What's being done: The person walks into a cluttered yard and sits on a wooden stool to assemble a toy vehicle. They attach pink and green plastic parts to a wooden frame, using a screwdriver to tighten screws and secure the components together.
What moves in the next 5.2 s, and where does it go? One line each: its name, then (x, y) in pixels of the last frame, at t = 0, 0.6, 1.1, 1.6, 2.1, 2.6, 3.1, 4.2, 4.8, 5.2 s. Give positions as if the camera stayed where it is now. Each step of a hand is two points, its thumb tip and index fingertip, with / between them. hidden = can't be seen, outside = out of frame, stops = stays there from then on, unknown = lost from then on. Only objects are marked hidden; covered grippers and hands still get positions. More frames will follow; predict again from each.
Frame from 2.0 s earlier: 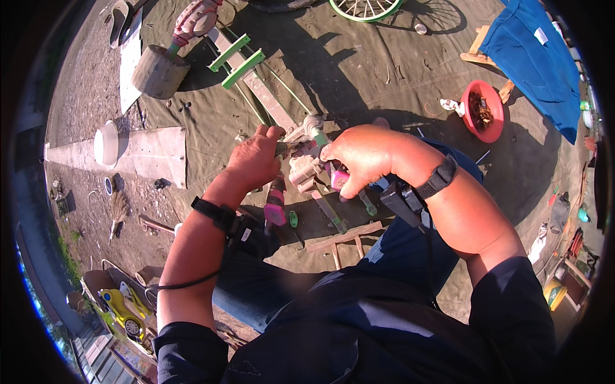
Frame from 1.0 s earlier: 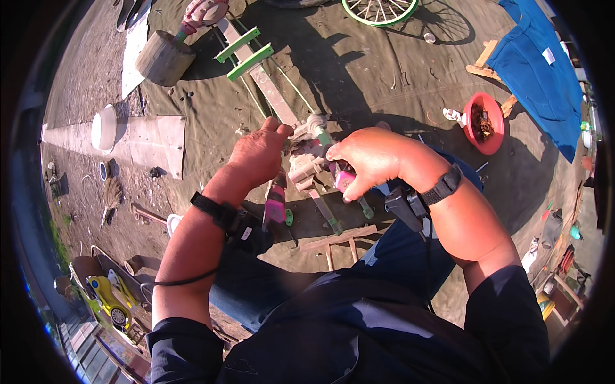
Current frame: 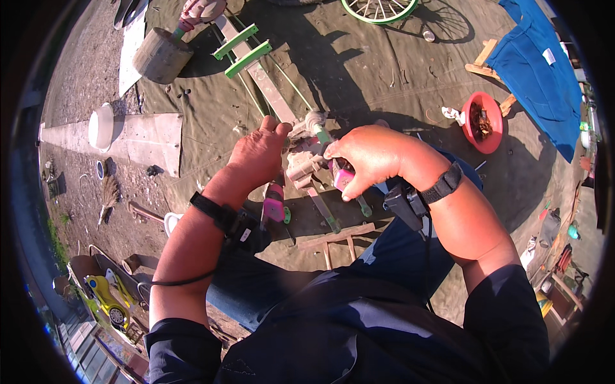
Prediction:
screwdriver with dark gray and yellow handle: (286, 144) (288, 142) (301, 125) (306, 119) (311, 113) (310, 118) (311, 120) (310, 119) stops
left hand: (282, 146)/(282, 133) (294, 151)/(288, 129) (262, 133)/(258, 114) (131, 151)/(134, 136) (125, 153)/(129, 139) (127, 153)/(131, 140) (128, 152)/(132, 139) (134, 150)/(139, 138) (141, 150)/(143, 138) (144, 150)/(146, 139)
right hand: (351, 194)/(336, 157) (317, 150)/(319, 124) (316, 145)/(317, 128) (294, 113)/(315, 115) (310, 124)/(312, 110) (309, 127)/(314, 115) (307, 127)/(312, 114) (313, 126)/(309, 114) (310, 128)/(312, 118) (309, 128)/(313, 117)

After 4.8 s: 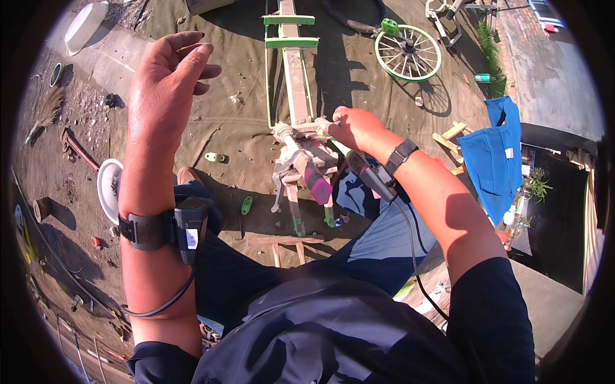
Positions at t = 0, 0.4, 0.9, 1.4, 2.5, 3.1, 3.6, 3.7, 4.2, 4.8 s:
screwdriver with dark gray and yellow handle: (335, 123) (333, 120) (331, 126) (333, 121) (332, 124) (330, 123) (339, 118) (333, 107) (268, 95) (268, 125)
right hand: (335, 132)/(336, 124) (333, 131)/(336, 123) (332, 131)/(335, 122) (332, 135)/(333, 127) (333, 137)/(336, 124) (335, 134)/(333, 122) (350, 120)/(350, 110) (353, 113)/(347, 106) (340, 148)/(340, 117) (344, 175)/(350, 154)

